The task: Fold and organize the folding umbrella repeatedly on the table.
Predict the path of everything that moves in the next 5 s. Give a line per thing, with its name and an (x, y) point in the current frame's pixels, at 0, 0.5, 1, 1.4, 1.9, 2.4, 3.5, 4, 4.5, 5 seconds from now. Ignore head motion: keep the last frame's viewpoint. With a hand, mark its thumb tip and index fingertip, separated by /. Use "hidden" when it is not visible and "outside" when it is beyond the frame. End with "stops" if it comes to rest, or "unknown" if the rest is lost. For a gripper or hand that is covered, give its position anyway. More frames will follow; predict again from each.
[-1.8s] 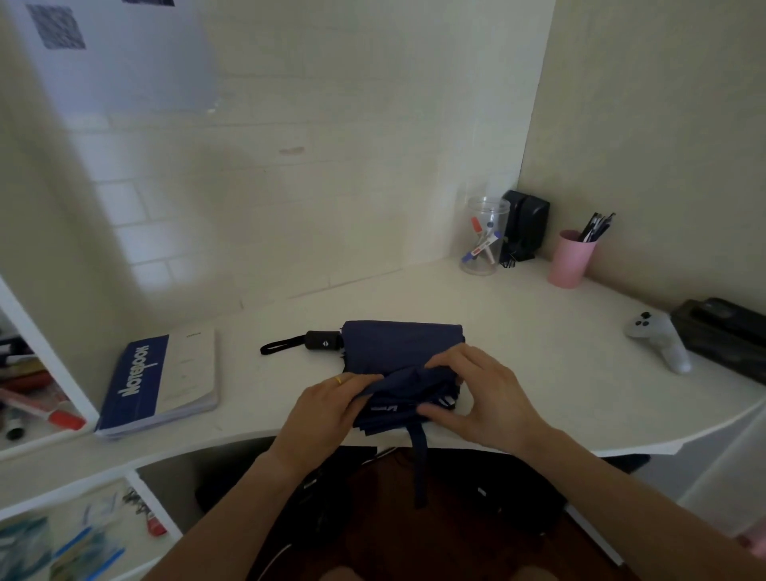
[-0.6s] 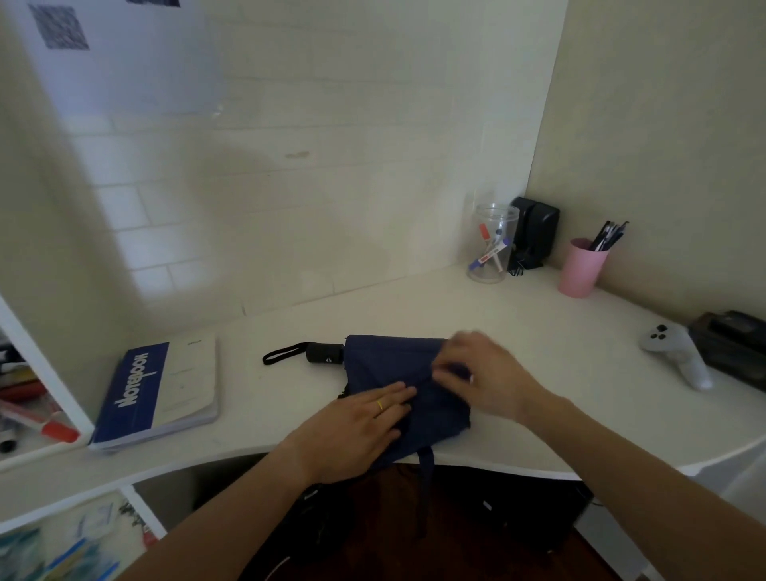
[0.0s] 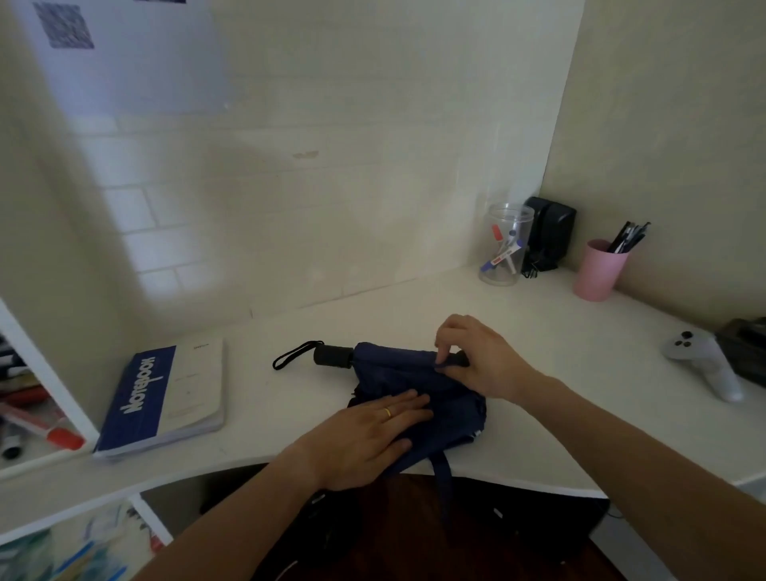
navy folding umbrella: (407, 381) (403, 377) (405, 382) (407, 380) (414, 393) (414, 393) (419, 395) (411, 392) (409, 388) (412, 397)
left hand: (409, 435)/(429, 404) (410, 434)/(429, 409) (411, 435)/(430, 404) (409, 437)/(426, 407) (403, 410)/(384, 402) (391, 437)/(383, 400) (410, 439)/(430, 404) (409, 436)/(427, 400) (409, 438)/(427, 402) (394, 391)/(395, 364)
right hand: (442, 369)/(443, 362) (447, 408)/(442, 412) (434, 406)/(413, 364) (446, 386)/(436, 362) (457, 449)/(439, 409) (488, 439)/(490, 440) (450, 360)/(444, 336) (438, 376)/(441, 368) (437, 371)/(434, 361) (441, 384)/(437, 387)

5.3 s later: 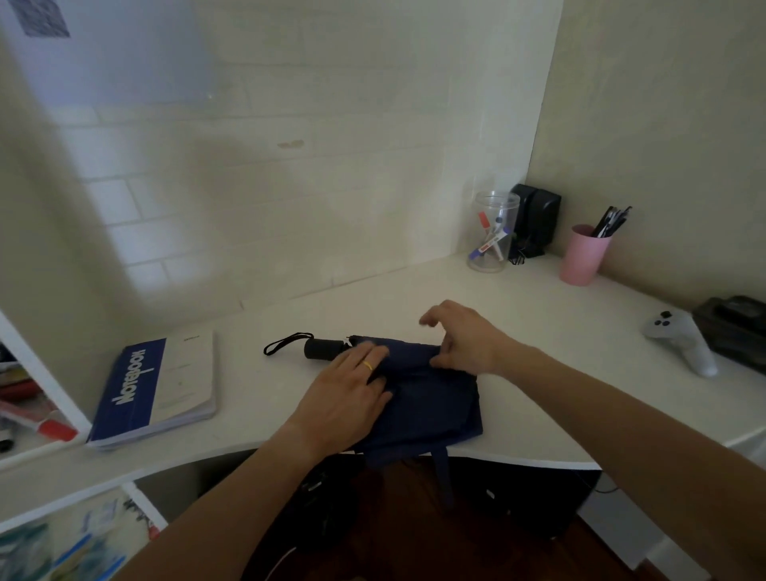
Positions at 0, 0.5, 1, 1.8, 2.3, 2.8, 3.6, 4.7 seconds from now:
navy folding umbrella: (405, 383) (403, 386) (406, 387) (413, 391) (416, 394) (422, 395) (432, 408) (449, 407)
left hand: (389, 388)/(378, 383) (384, 360)/(385, 328) (387, 369)/(377, 347) (377, 395)/(403, 353) (395, 394)/(412, 367) (415, 396)/(412, 369) (440, 419)/(434, 392) (459, 414)/(466, 372)
right hand: (432, 361)/(422, 327) (436, 370)/(435, 352) (440, 371)/(436, 356) (461, 382)/(453, 368) (464, 379)/(453, 364) (475, 403)/(465, 374) (475, 429)/(471, 396) (483, 393)/(481, 386)

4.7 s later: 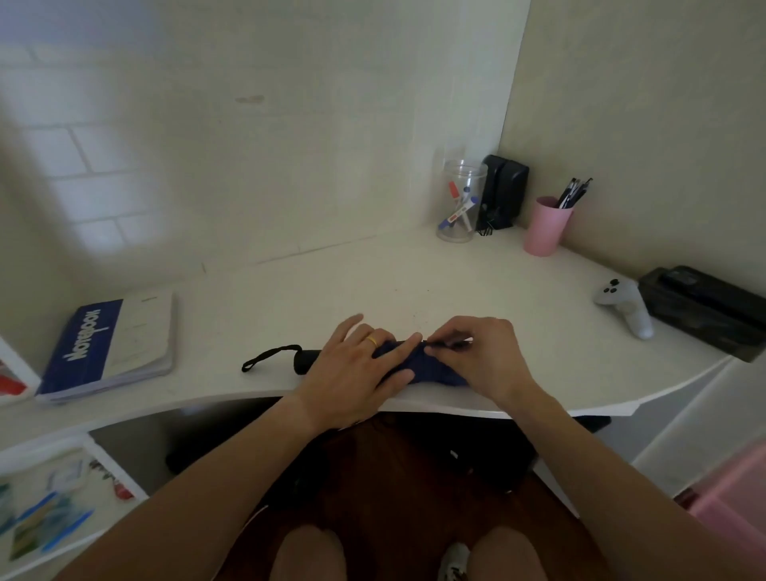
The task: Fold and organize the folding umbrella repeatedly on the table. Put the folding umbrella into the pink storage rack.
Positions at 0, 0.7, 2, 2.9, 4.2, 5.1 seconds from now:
navy folding umbrella: (397, 362) (405, 357) (384, 263) (391, 319) outside outside
left hand: (406, 368)/(416, 329) (401, 371)/(399, 339) (428, 248)/(416, 245) (379, 221)/(367, 250) outside outside/(761, 518)
right hand: (430, 349)/(429, 342) (427, 350)/(425, 320) (402, 324)/(414, 311) (384, 418)/(421, 278) outside outside

